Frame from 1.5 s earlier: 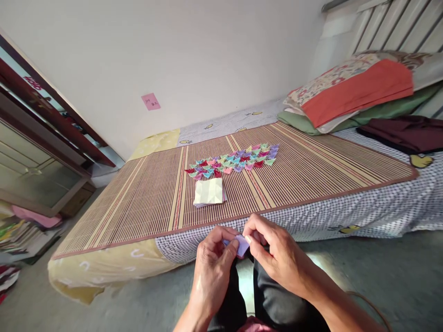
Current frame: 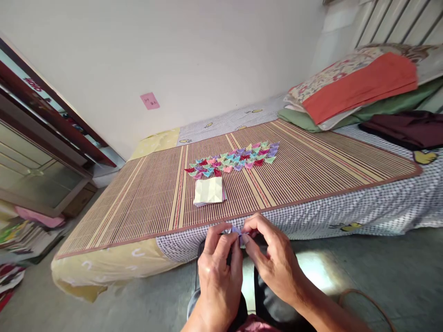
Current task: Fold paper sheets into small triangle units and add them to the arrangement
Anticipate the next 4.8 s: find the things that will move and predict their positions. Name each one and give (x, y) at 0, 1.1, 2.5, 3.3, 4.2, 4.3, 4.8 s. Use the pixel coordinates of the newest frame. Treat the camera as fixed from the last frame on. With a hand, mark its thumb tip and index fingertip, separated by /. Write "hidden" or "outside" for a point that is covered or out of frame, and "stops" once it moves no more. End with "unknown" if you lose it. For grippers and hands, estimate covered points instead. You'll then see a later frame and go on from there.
purple folded paper triangle: (237, 235) (237, 229) (232, 241) (234, 241) (231, 244) (231, 245) (234, 239)
left hand: (233, 239)/(243, 238) (231, 242)/(245, 236) (227, 234)/(232, 242) (232, 236)/(238, 241) (230, 240)/(237, 249) (229, 241)/(238, 248) (227, 237)/(234, 242)
right hand: (247, 233)/(244, 239) (243, 231)/(233, 224) (239, 231)/(234, 239) (244, 234)/(238, 239) (241, 232)/(235, 243) (239, 233)/(235, 244) (245, 233)/(244, 237)

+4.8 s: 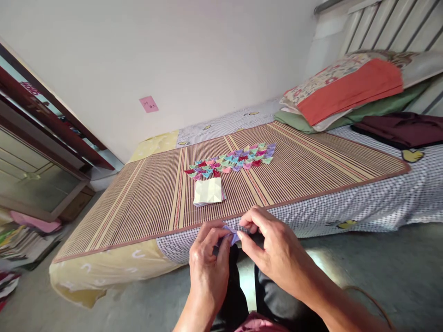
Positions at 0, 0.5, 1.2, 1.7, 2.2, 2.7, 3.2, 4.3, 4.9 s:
purple folded paper triangle: (234, 235) (234, 233) (233, 242) (237, 242) (234, 238) (228, 243) (227, 238) (261, 199) (278, 168)
left hand: (227, 234)/(234, 238) (229, 238)/(243, 236) (228, 233)/(233, 245) (234, 236)/(239, 247) (228, 229)/(228, 216) (223, 227)/(233, 225) (215, 227)/(230, 226) unknown
right hand: (244, 229)/(243, 233) (243, 226)/(241, 234) (242, 239)/(233, 245) (246, 236)/(244, 246) (244, 236)/(238, 241) (234, 236)/(232, 244) (241, 226)/(236, 226) (274, 198)/(267, 204) (288, 166)/(285, 170)

